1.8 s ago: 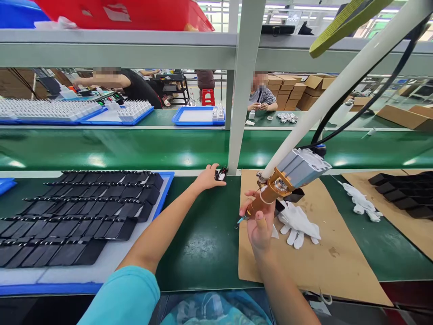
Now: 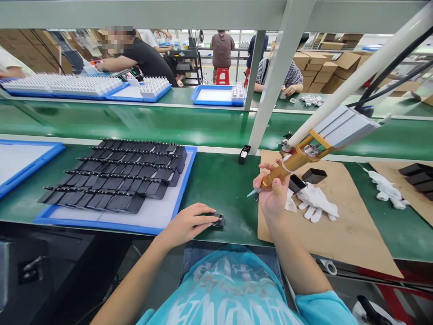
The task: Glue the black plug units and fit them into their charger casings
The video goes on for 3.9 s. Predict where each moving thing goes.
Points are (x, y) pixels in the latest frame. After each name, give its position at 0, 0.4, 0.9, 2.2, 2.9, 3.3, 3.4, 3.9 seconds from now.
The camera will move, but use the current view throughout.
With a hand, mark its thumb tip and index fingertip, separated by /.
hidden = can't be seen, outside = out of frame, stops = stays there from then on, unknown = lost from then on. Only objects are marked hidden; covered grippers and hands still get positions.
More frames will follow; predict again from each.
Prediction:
gold and silver glue dispenser: (308, 150) (308, 149) (301, 159) (295, 158) (306, 156) (306, 158) (307, 157) (309, 158)
black plug unit: (216, 220) (217, 220) (216, 214) (222, 212) (220, 205) (222, 204) (222, 204) (227, 203)
left hand: (209, 223)/(219, 220) (216, 229)/(220, 210) (221, 219)/(220, 208) (229, 215)/(226, 203) (225, 203)/(229, 196) (228, 202)/(227, 200) (228, 202)/(227, 200) (231, 204)/(235, 198)
right hand: (275, 177)/(276, 164) (276, 178)/(273, 164) (267, 190)/(254, 169) (263, 191)/(251, 176) (278, 185)/(268, 175) (280, 184)/(270, 174) (281, 184)/(271, 174) (285, 182)/(275, 171)

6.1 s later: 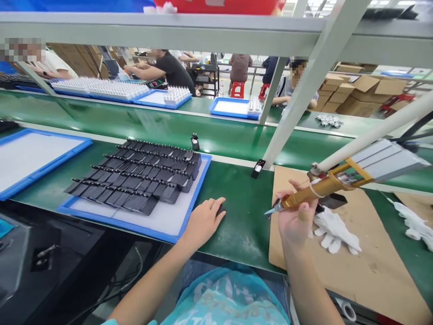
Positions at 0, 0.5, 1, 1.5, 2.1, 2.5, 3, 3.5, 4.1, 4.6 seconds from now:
gold and silver glue dispenser: (342, 177) (340, 174) (343, 176) (353, 169) (339, 146) stops
black plug unit: (220, 209) (217, 208) (217, 208) (217, 208) (220, 216) (234, 226) (234, 224) (235, 226) (235, 227) (238, 229)
black plug unit: (195, 143) (197, 136) (198, 132) (249, 166) (249, 169) stops
left hand: (222, 212)/(224, 201) (200, 142)/(192, 125) (212, 134)/(210, 130) (250, 174)/(254, 155) (227, 225)/(224, 204) (233, 227)/(235, 216) (233, 218)/(237, 218) (233, 217)/(237, 219) (234, 218)/(238, 219) (221, 210)/(224, 204)
right hand: (305, 203)/(307, 185) (308, 200)/(309, 188) (305, 201)/(306, 189) (310, 196)/(316, 184) (273, 209)/(279, 198) (240, 231)/(233, 225) (238, 238)/(233, 222) (238, 242)/(234, 221) (237, 241)/(235, 220) (247, 246)/(243, 229)

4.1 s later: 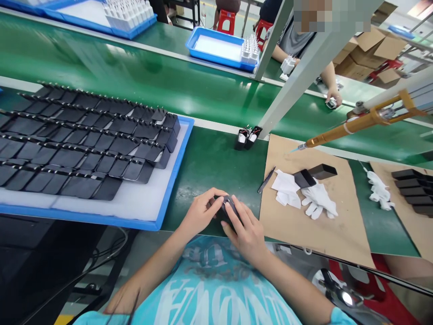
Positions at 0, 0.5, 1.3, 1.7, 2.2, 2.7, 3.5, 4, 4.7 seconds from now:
black plug unit: (225, 209) (229, 210) (239, 218) (233, 219) (229, 213) (225, 212) (115, 189) (119, 191) (119, 191)
black plug unit: (242, 139) (242, 139) (242, 139) (242, 139) (242, 139) (242, 139) (242, 139) (241, 138) (219, 197)
left hand: (223, 199)/(228, 198) (209, 190)/(211, 183) (245, 248)/(237, 202) (246, 230)/(239, 201) (241, 225)/(233, 197) (220, 215)/(222, 198) (116, 200)/(114, 181) (136, 194)/(116, 175) (224, 205)/(216, 175)
right hand: (227, 221)/(225, 202) (238, 225)/(235, 213) (251, 217)/(242, 201) (239, 218)/(222, 217) (238, 215)/(221, 216) (224, 221)/(231, 208) (221, 213)/(220, 199) (238, 148)/(238, 125) (228, 203)/(221, 178)

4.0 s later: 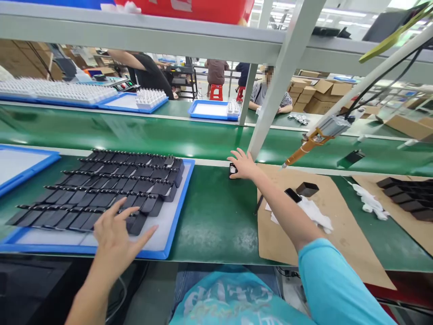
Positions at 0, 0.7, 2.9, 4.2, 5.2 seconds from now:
black plug unit: (233, 169) (218, 220) (215, 217) (215, 213) (212, 212)
left hand: (153, 221)/(141, 206) (225, 229)/(215, 202) (221, 228)/(221, 200) (224, 222)/(216, 205) (216, 217)/(215, 205)
right hand: (232, 177)/(229, 159) (225, 222)/(218, 202) unknown

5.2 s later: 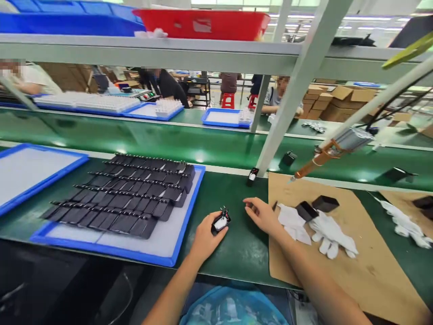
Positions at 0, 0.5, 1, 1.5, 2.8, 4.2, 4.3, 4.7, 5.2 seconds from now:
gold and silver glue dispenser: (327, 152) (327, 152) (327, 152) (327, 152) (327, 152) (326, 183) (322, 187) (318, 187) (324, 189)
black plug unit: (220, 222) (220, 223) (219, 225) (223, 229) (222, 219) (225, 229) (224, 230) (227, 232) (228, 236)
black plug unit: (252, 176) (252, 178) (259, 188) stops
black plug unit: (289, 158) (289, 158) (258, 151) (242, 147) (241, 184) stops
left hand: (224, 227)/(223, 214) (223, 228)/(222, 217) (222, 227)/(221, 215) (221, 228)/(223, 215) (227, 227)/(219, 214) (230, 234)/(228, 222) (230, 235)/(228, 222) (234, 235)/(228, 224) (235, 239)/(230, 226)
right hand: (247, 205)/(244, 200) (246, 182)/(248, 178) (249, 175)/(251, 168) (241, 151)/(243, 147) unknown

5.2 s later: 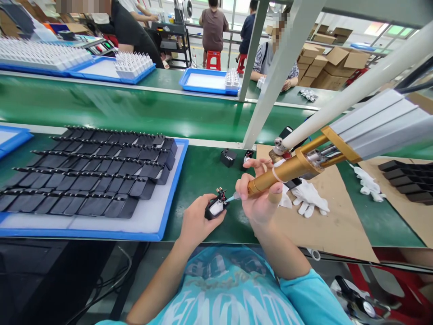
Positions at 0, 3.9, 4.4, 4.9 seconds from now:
gold and silver glue dispenser: (316, 156) (321, 108) stops
black plug unit: (216, 207) (209, 198) stops
black plug unit: (287, 134) (287, 134) (173, 113) (194, 162)
empty blue tray with white liner: (8, 139) hidden hidden (70, 195)
right hand: (280, 182)/(261, 166) (45, 184)/(59, 180) (195, 127)/(198, 122) (207, 166)/(200, 157)

